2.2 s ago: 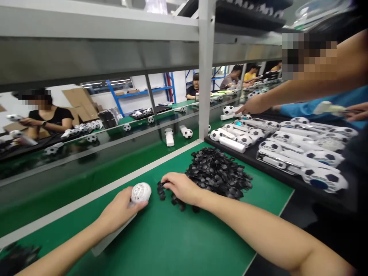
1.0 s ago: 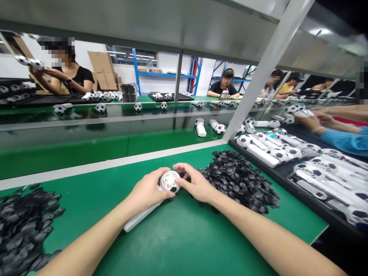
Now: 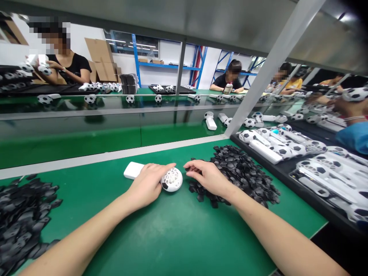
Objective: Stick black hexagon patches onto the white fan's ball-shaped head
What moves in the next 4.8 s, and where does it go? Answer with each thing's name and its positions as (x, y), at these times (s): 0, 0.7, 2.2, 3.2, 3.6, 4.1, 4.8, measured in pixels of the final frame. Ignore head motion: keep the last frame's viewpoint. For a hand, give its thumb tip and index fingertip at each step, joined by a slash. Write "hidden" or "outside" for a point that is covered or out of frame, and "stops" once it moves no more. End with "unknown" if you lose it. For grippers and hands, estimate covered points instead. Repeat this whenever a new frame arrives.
white fan with ball-shaped head: (160, 177) (161, 176) (162, 174) (165, 173) (167, 172) (172, 170) (173, 170)
left hand: (157, 181)/(175, 165) (179, 191)/(174, 166) (178, 190)/(176, 171) (175, 191)/(178, 173) (174, 193)/(179, 173) (173, 198)/(176, 170) (173, 192)/(170, 168)
right hand: (188, 172)/(184, 169) (183, 181)/(179, 181) (197, 162)/(192, 163) (175, 187)/(177, 186) (174, 188)/(180, 185) (190, 169)/(187, 170) (188, 169)/(186, 168)

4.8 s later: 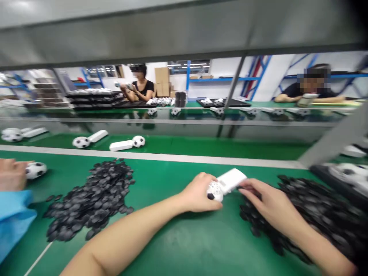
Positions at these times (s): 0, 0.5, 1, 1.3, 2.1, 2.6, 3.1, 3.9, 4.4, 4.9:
left hand: (222, 209)/(219, 183) (218, 205)/(225, 187) stops
right hand: (242, 190)/(239, 189) (232, 200)/(227, 199) (227, 200)/(226, 198) (226, 201)/(225, 199) (220, 196)/(218, 194) (228, 197)/(226, 198) (222, 198)/(225, 198) (217, 197)/(220, 194) (217, 200)/(221, 196) (220, 197)/(225, 197)

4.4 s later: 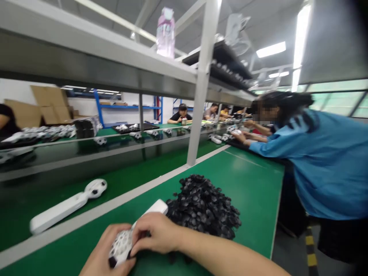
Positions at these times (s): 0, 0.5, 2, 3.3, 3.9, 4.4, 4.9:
white fan with ball-shaped head: (132, 234) (136, 232) (135, 229) (169, 166) stops
pile of black hexagon patches: (202, 209) (202, 209) (202, 209) (207, 198) (208, 188) (189, 190) (200, 197)
left hand: (131, 252)/(133, 230) (133, 256)/(132, 229) (133, 253)/(133, 231) (202, 248)/(195, 203) (211, 217)/(202, 187) (199, 208)/(189, 209) (185, 250)/(171, 258)
right hand: (128, 258)/(135, 246) (131, 251)/(136, 246) (139, 257)/(139, 241) (224, 246)/(201, 214) (211, 212)/(201, 193) unknown

